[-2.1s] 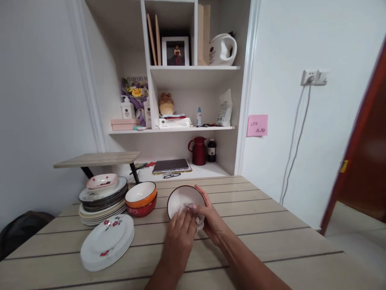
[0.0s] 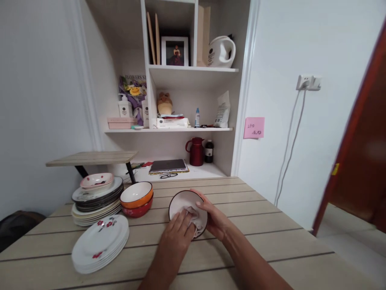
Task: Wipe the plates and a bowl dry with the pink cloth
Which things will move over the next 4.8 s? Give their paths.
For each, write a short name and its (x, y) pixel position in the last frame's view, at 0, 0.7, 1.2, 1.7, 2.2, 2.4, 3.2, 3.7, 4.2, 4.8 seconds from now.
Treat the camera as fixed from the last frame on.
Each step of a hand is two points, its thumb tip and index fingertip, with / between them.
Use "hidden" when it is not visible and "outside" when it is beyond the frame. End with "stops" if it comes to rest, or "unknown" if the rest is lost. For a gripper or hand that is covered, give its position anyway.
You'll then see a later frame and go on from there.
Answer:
orange bowl with white inside and dark rim: (188, 212) (185, 209) (187, 214) (181, 208) (178, 208) (181, 209) (176, 208) (192, 214) (190, 213) (181, 213)
pale pink cloth: (194, 218) (195, 219) (192, 218) (188, 215) (183, 215) (189, 215) (182, 212) (199, 218) (195, 218) (193, 217)
left hand: (192, 230)/(196, 226) (192, 230)/(201, 219) (188, 230)/(192, 227) (186, 227)/(192, 219) (178, 230)/(191, 216) (185, 230)/(196, 218) (184, 224)/(189, 213) (197, 233)/(203, 225) (192, 230)/(198, 225) (193, 230)/(198, 221)
right hand: (198, 203)/(193, 190) (195, 204)/(190, 192) (196, 208)/(192, 190) (188, 206)/(194, 190) (186, 207)/(193, 190) (189, 205)/(189, 191) (185, 213)/(186, 192) (198, 204)/(191, 193) (199, 204)/(196, 186) (192, 207)/(187, 195)

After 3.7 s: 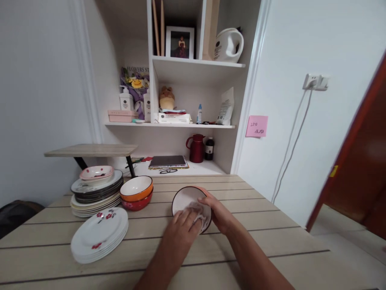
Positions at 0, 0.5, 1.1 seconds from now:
orange bowl with white inside and dark rim: (192, 209) (190, 208) (182, 207)
right hand: (199, 200)/(192, 188) (200, 199)/(197, 181) (192, 202)/(188, 191)

